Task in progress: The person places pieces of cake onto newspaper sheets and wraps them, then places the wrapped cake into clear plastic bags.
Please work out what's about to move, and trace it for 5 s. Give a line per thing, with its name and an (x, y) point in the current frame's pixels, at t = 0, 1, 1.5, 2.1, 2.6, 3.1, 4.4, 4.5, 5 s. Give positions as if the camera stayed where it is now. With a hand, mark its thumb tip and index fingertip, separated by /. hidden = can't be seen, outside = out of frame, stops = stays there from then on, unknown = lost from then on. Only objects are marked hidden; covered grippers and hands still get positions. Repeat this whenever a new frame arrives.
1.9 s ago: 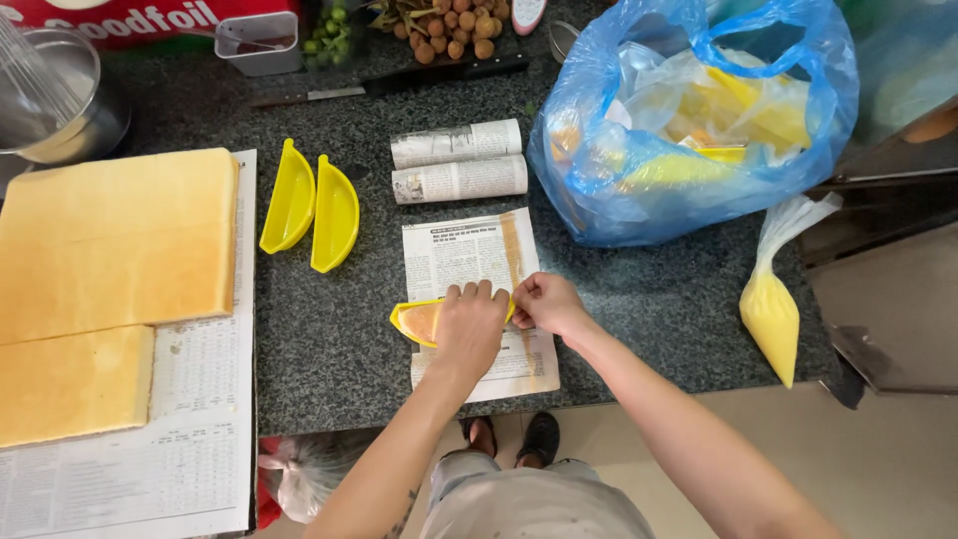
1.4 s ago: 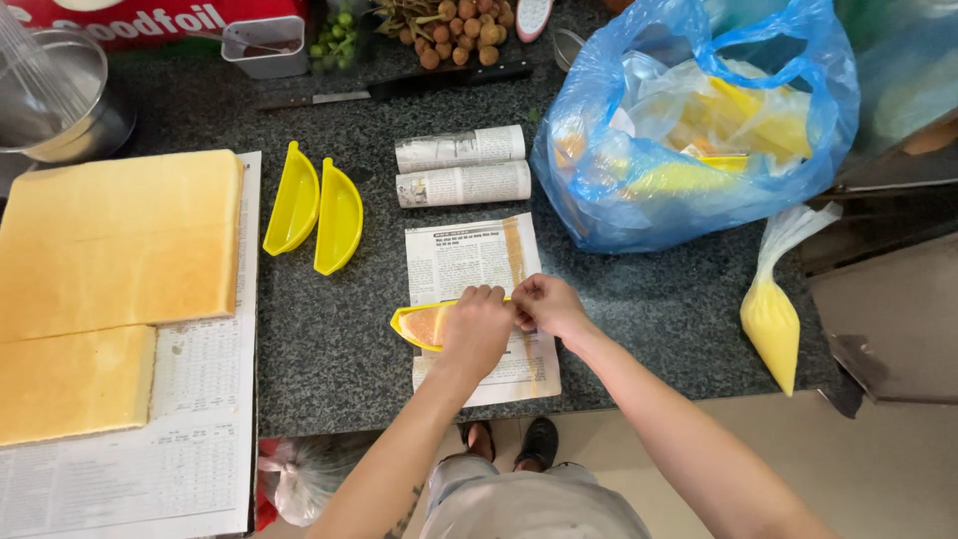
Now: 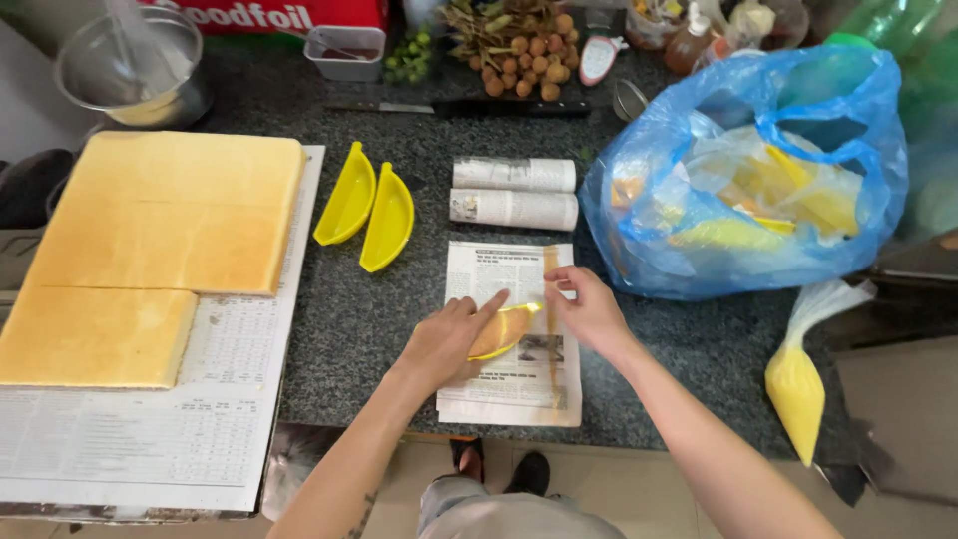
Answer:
yellow banana-shaped tray with cake: (494, 331) (370, 317) (370, 317) (370, 317) (370, 317) (370, 317) (607, 276) (624, 273) (666, 276)
clear plastic lid: hidden hidden hidden (690, 178) (328, 280) (352, 314) (618, 288) (636, 284) (689, 291)
left hand: (474, 363)/(502, 291) (601, 184)/(615, 166) (727, 165)/(731, 157) (678, 252)/(686, 213) (349, 345)/(301, 265) (358, 369)/(343, 303) (620, 387)/(583, 281) (635, 415)/(590, 278) (600, 362)/(595, 366)
right hand: (548, 291)/(549, 278) (705, 220)/(687, 239) (938, 236)/(917, 230) (728, 178)/(709, 184) (426, 245)/(416, 245) (437, 271)/(428, 272) (634, 276)/(636, 239) (666, 281)/(672, 234) (712, 301)/(702, 241)

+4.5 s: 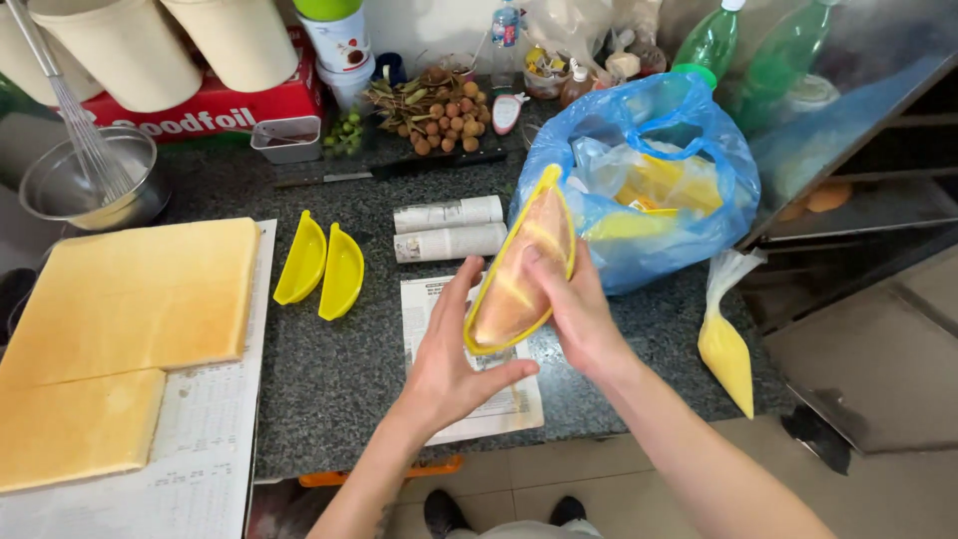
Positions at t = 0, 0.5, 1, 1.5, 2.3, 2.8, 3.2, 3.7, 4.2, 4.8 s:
yellow banana-shaped tray with cake: (522, 265) (553, 259) (545, 341) (622, 365) (725, 277) (823, 221) (827, 239) (741, 206) (784, 215) (699, 321)
clear plastic lid: (521, 265) (558, 261) (552, 347) (644, 372) (758, 273) (841, 210) (846, 228) (771, 194) (839, 214) (741, 326)
orange and white label band: hidden hidden hidden hidden hidden hidden hidden (713, 235) (763, 238) (732, 296)
left hand: (531, 367)/(470, 260) (506, 335)/(506, 343) (510, 262)/(512, 271) (589, 268)/(595, 285) (760, 218)/(741, 220) (661, 179)/(653, 183) (651, 194)/(654, 182) (724, 201)/(724, 189) (790, 304)/(762, 153) (761, 339)/(688, 213)
right hand: (536, 255)/(545, 223) (568, 260)/(565, 223) (548, 358)/(532, 282) (647, 389)/(612, 305) (799, 280)/(749, 256) (873, 202)/(826, 214) (883, 225)/(827, 230) (814, 188)/(746, 193) (872, 197)/(774, 192) (771, 305)/(705, 324)

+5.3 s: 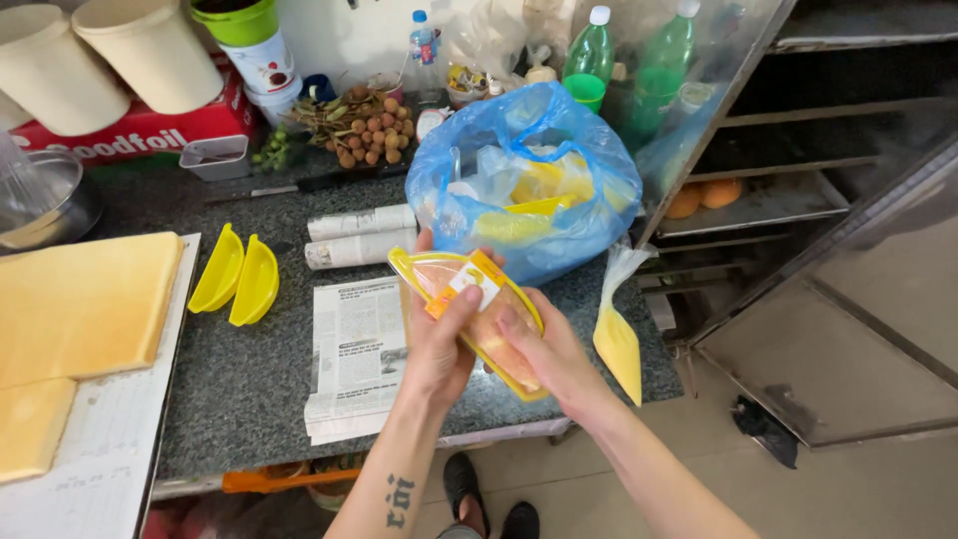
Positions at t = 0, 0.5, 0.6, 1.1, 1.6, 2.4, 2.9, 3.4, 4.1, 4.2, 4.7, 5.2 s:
yellow banana-shaped tray with cake: (479, 317) (381, 357) (324, 386) outside outside hidden hidden hidden hidden hidden hidden hidden
clear plastic lid: (479, 316) (381, 355) (324, 384) outside outside hidden hidden hidden hidden hidden hidden hidden
orange and white label band: (467, 284) (396, 343) (339, 374) outside outside hidden hidden hidden hidden hidden hidden hidden
left hand: (480, 290)/(428, 235) (403, 355)/(392, 312) (344, 385)/(335, 340) outside outside unknown
right hand: (506, 311)/(496, 303) (440, 328)/(419, 320) (385, 347)/(368, 338) outside outside outside unknown

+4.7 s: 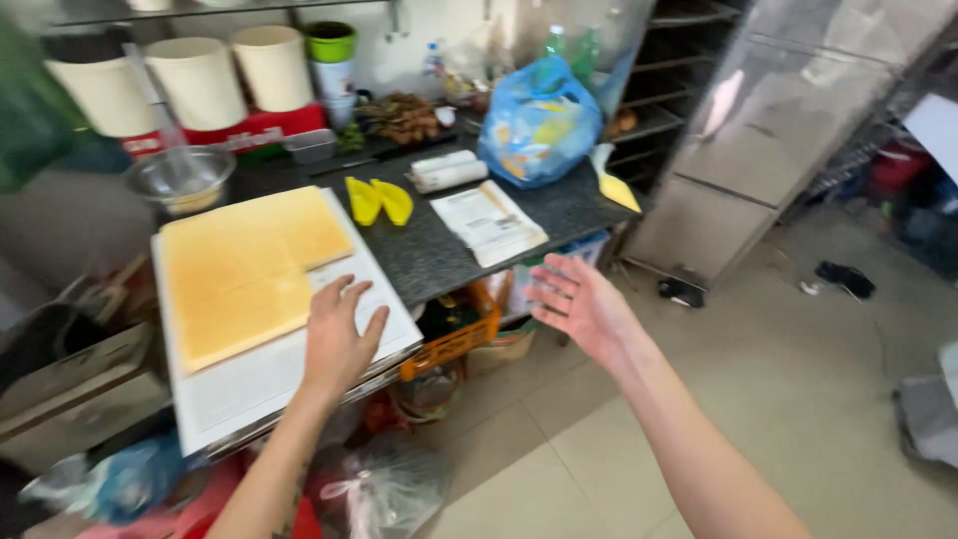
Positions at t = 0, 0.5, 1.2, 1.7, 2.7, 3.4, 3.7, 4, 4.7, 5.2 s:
newspaper cake wrapper: (451, 175) (451, 175) (451, 175) (451, 175) (449, 172) (469, 186) stops
left hand: (385, 310)/(367, 284) (459, 201)/(451, 192) (452, 156)/(439, 153) (436, 152)/(424, 146) (445, 153)/(443, 128) (474, 178)/(480, 153) (475, 181)/(483, 156) (474, 180)/(481, 155) (484, 175)/(481, 163) (463, 163)/(461, 165)
right hand: (577, 257)/(548, 262) (610, 176)/(596, 181) (519, 126)/(514, 132) (491, 121)/(484, 128) (480, 152)/(476, 158) (508, 174)/(509, 181) (508, 182)/(510, 187) (508, 180)/(509, 186) (495, 158)/(487, 146) (489, 177)/(478, 162)

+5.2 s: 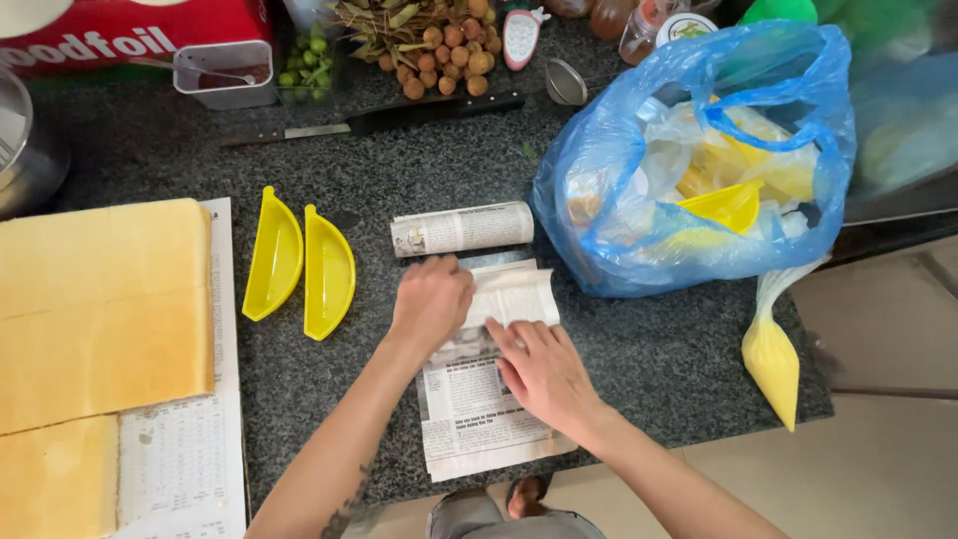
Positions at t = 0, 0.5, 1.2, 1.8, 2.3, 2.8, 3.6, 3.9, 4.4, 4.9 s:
newspaper cake wrapper: (486, 304) (503, 294) (498, 378) stops
folded cake piece: hidden hidden (485, 300) (485, 300) (485, 300) (485, 300) (497, 293) (494, 263) (526, 380) (509, 388)
yellow banana-shaped tray: (328, 274) (328, 274) (328, 274) (330, 270) (439, 320) (517, 382) (495, 370) (495, 370) (495, 370) (496, 383)
left hand: (471, 290)/(466, 291) (482, 313)/(478, 304) (496, 503)/(494, 475) (365, 306)/(348, 300) (438, 379)/(434, 379) (501, 401)/(505, 371) (498, 325)/(520, 252) (497, 311)/(507, 211) (527, 424)/(552, 347) (479, 401)/(479, 337)
right hand: (503, 364)/(492, 323) (516, 342)/(509, 318) (568, 369)/(560, 358) (552, 301)/(551, 326) (631, 331)/(639, 341) (602, 367)/(600, 362) (575, 398)/(570, 385) (576, 392)/(573, 382) (609, 347)/(606, 338) (545, 421)/(530, 348)

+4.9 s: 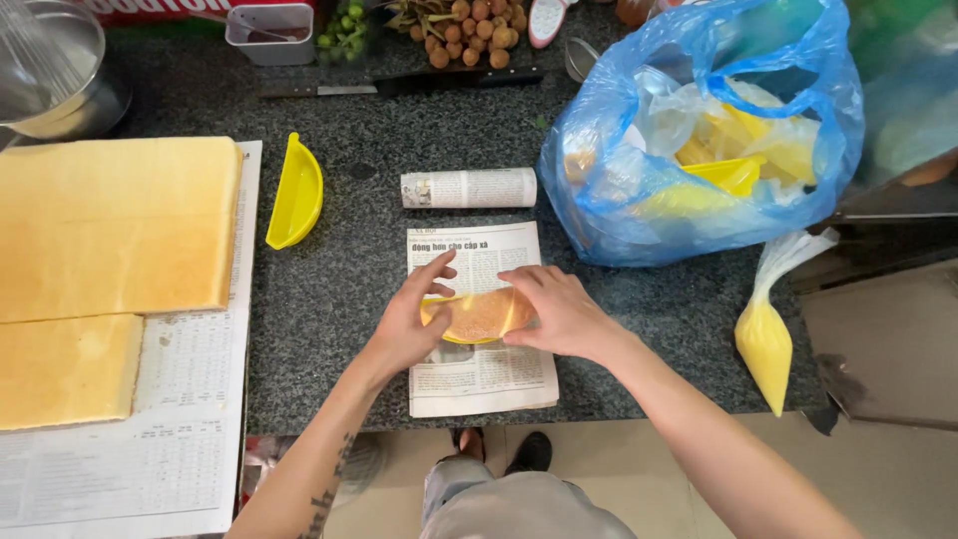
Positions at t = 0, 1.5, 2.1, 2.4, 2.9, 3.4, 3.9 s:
left hand: (448, 313)/(454, 253) (421, 334)/(409, 310) (441, 331)/(419, 277) (432, 338)/(426, 277) (515, 334)/(534, 280) (522, 331)/(526, 302) (517, 312)/(519, 304)
right hand: (510, 344)/(504, 276) (478, 352)/(474, 283) (487, 340)/(487, 294) (483, 343)/(486, 284) (536, 294)/(531, 297) stops

